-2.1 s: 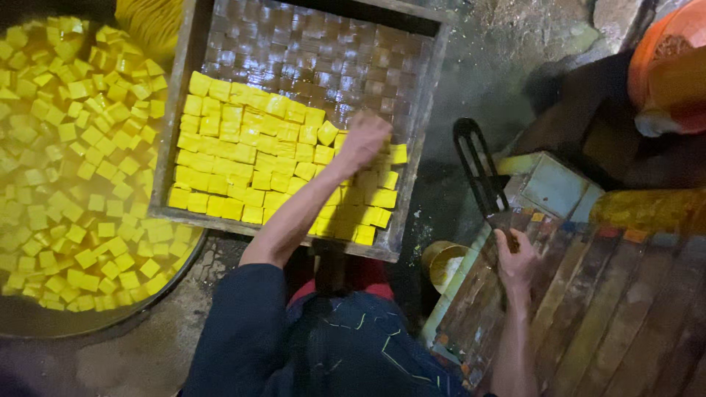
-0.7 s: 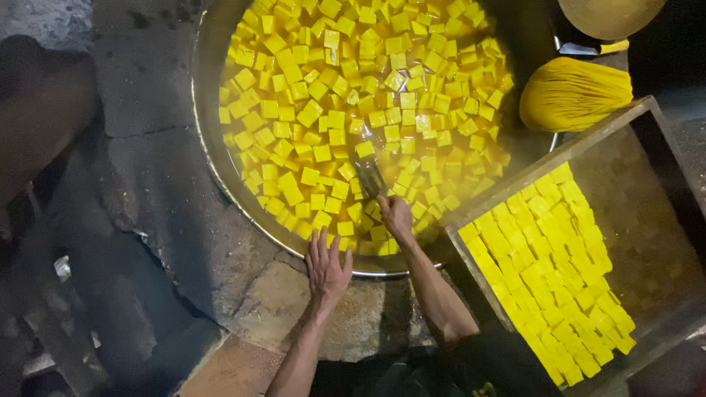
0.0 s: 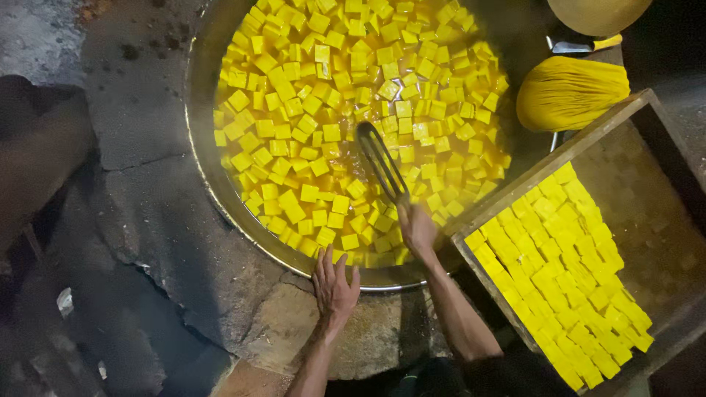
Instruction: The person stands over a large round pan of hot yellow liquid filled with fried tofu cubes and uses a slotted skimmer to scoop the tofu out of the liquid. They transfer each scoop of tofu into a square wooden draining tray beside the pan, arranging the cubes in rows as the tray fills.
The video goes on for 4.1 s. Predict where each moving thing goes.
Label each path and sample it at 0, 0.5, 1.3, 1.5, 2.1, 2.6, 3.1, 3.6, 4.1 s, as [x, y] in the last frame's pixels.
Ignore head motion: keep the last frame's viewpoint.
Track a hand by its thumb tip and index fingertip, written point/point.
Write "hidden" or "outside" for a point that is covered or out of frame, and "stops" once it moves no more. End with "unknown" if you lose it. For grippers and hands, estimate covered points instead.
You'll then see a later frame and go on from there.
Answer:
black slotted skimmer: [387, 174] [364, 142] [348, 111] [345, 108] [590, 285] outside [533, 391] [546, 303] [406, 226]
yellow tofu cube: hidden [344, 104] [323, 67] [326, 63] [624, 235] outside hidden hidden hidden
left hand: [355, 268]/[343, 255] [354, 268]/[342, 256] [352, 269]/[341, 258] [351, 267]/[339, 257] [345, 273]/[339, 262] [537, 377]/[549, 371] outside/[504, 386] [386, 288]/[371, 267] [371, 284]/[355, 268]
right hand: [397, 206]/[409, 207] [373, 170]/[384, 172] [357, 126]/[365, 138] [361, 135]/[362, 146] [567, 346]/[563, 340] outside outside [534, 368]/[529, 358] [416, 247]/[417, 256]

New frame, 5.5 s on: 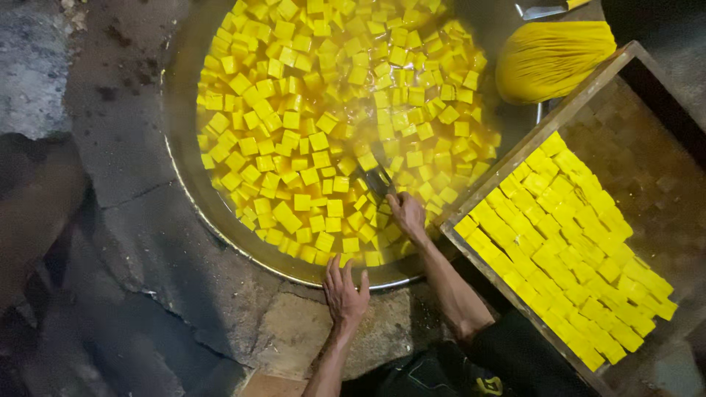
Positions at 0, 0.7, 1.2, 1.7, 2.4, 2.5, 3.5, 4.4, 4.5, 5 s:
black slotted skimmer: [376, 179] [350, 175] [385, 181] [588, 253] [704, 291] outside [597, 203] [375, 151] [404, 154] [678, 318]
scoop of yellow tofu cubes: [365, 159] [334, 153] [383, 172] [584, 237] [658, 270] stops
yellow tofu cube: hidden hidden hidden hidden hidden hidden hidden [363, 108] [393, 107] [688, 269]
left hand: [365, 273]/[349, 260] [363, 273]/[347, 260] [356, 278]/[344, 267] [341, 271]/[330, 262] [568, 262]/[572, 247] [615, 270]/[622, 252] [390, 252]/[380, 238] [384, 273]/[367, 260] [378, 275]/[363, 264] [411, 258]/[408, 245]
right hand: [384, 192]/[396, 200] [368, 200]/[375, 201] [404, 223]/[405, 224] [604, 306]/[602, 299] outside outside [593, 272]/[587, 268] [392, 189]/[390, 194] [425, 205]/[418, 209] [642, 363]/[656, 362]

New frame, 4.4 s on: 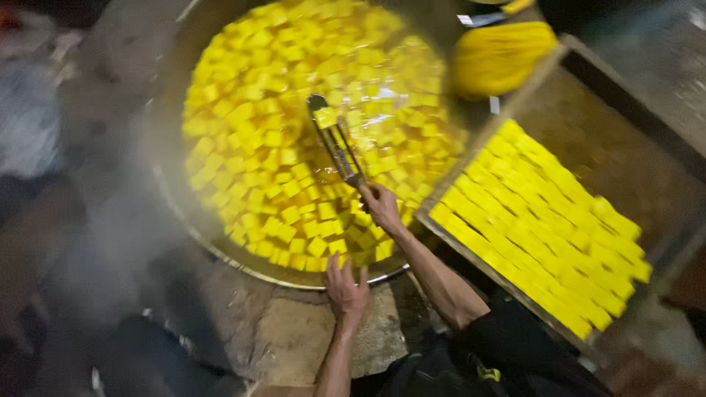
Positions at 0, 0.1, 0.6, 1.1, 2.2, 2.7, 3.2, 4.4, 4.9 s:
black slotted skimmer: [340, 152] [366, 151] [640, 268] [670, 276] [459, 197] [375, 220] [345, 193] [532, 165] [572, 140]
yellow tofu cube: [325, 117] [351, 111] [641, 223] [628, 240] hidden hidden hidden hidden hidden
scoop of yellow tofu cubes: hidden hidden hidden hidden hidden hidden [320, 173] [514, 133] [545, 127]
left hand: [365, 267]/[347, 257] [360, 269]/[344, 261] [384, 244]/[379, 232] [579, 214]/[597, 198] [381, 237]/[369, 227] [358, 258]/[341, 247] [362, 268]/[347, 257] [341, 266]/[332, 259] [454, 165]/[455, 150]
right hand: [360, 184]/[360, 191] [391, 194]/[387, 200] [618, 317]/[631, 314] [662, 345]/[674, 328] [490, 266]/[487, 264] [392, 232]/[407, 232] [352, 206]/[365, 202] [556, 208]/[561, 202] [595, 176]/[609, 171]

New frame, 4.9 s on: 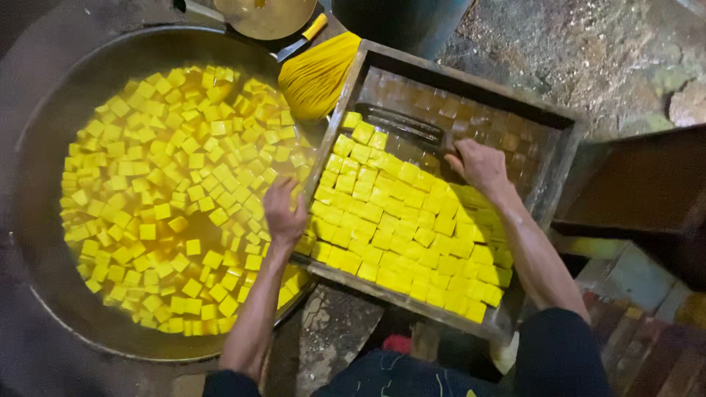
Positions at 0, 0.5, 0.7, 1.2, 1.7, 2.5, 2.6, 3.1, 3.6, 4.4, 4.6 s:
black slotted skimmer: [414, 129] hidden hidden hidden [432, 187] [246, 218] [241, 211] [256, 226] [245, 244] [182, 238] [172, 234]
scoop of yellow tofu cubes: [364, 132] [364, 132] [366, 135] [389, 122] [381, 120] stops
scoop of yellow tofu cubes: hidden hidden hidden hidden hidden hidden hidden [232, 206] [232, 238] [156, 231] [147, 222]
left hand: [301, 192]/[295, 180] [333, 149]/[318, 140] [333, 167]/[315, 156] [349, 138]/[343, 127] [251, 220]/[229, 213] [255, 305]/[235, 297] [256, 306]/[237, 298] [256, 303]/[239, 296] [257, 303]/[242, 297] [252, 305]/[239, 299] [251, 307]/[238, 302]
right hand: [445, 156]/[457, 147] [546, 224]/[560, 228] [539, 251]/[529, 250] [531, 281]/[529, 281] [432, 242]/[431, 251] [252, 225]/[266, 236] [245, 218]/[260, 228] [274, 244]/[285, 253] [255, 250]/[276, 257] [193, 246]/[211, 247] [217, 248]/[228, 256]

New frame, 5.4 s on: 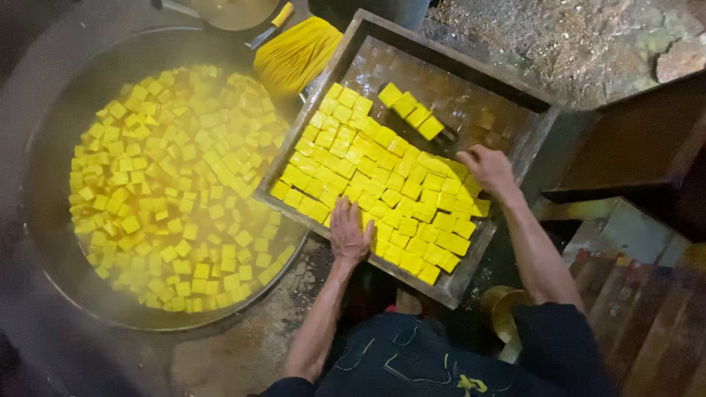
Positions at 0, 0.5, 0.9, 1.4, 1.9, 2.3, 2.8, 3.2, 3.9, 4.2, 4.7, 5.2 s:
black slotted skimmer: [432, 130] [424, 118] [284, 154] [235, 236] [186, 225] [249, 216] [239, 200] [232, 219] [166, 210] [256, 167] [494, 161] [526, 136]
scoop of yellow tofu cubes: [411, 111] [399, 125] stops
scoop of yellow tofu cubes: hidden hidden hidden hidden [138, 217] [237, 217] [203, 199] [197, 217] [129, 202] [224, 156] [468, 149] [475, 167]
left hand: [374, 220]/[355, 198] [369, 220]/[352, 200] [266, 248]/[241, 241] [251, 267]/[230, 262] [257, 271]/[239, 266] [266, 274]/[249, 269] [261, 276]/[247, 271] [257, 276]/[242, 271] [251, 277]/[240, 271] [246, 289]/[234, 286] [258, 255]/[246, 249] [450, 170]/[447, 157]
right hand: [456, 151]/[466, 151] [445, 163]/[455, 154] [327, 197]/[332, 208] [245, 242]/[267, 240] [214, 236]/[225, 236] [270, 230]/[282, 228] [238, 205]/[253, 199] [230, 224]/[243, 214] [195, 219]/[206, 218] [308, 193]/[313, 191] [525, 189]/[535, 187] [540, 186]/[548, 185]

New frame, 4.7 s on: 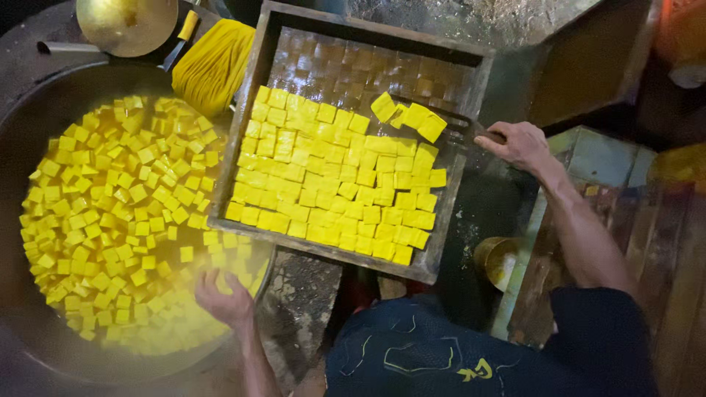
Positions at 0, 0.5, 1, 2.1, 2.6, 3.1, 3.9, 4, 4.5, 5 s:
black slotted skimmer: [441, 121] [463, 89] [516, 164] [189, 237] [209, 204] [487, 156] [537, 191] [522, 175] [221, 236] [229, 251]
scoop of yellow tofu cubes: [410, 116] [418, 133] [414, 128] hidden hidden [425, 139] hidden hidden hidden hidden
yellow tofu cube: hidden hidden hidden hidden [165, 180] [459, 116] [449, 135] [449, 135] hidden hidden
left hand: [230, 274]/[216, 271] [398, 142]/[391, 129] [429, 149]/[419, 131] [249, 294]/[233, 294] [244, 306]/[233, 307] [267, 233]/[254, 226] [444, 170]/[442, 144] [420, 201]/[422, 179] [226, 282]/[205, 285] [242, 291]/[221, 293]
right hand: [476, 142]/[487, 137] [487, 136]/[496, 133] [524, 202]/[520, 208] [194, 244]/[213, 239] [264, 226]/[271, 231] [511, 201]/[516, 202] [546, 234]/[540, 239] [532, 220]/[526, 226] [272, 238]/[282, 237] [241, 256]/[262, 254]

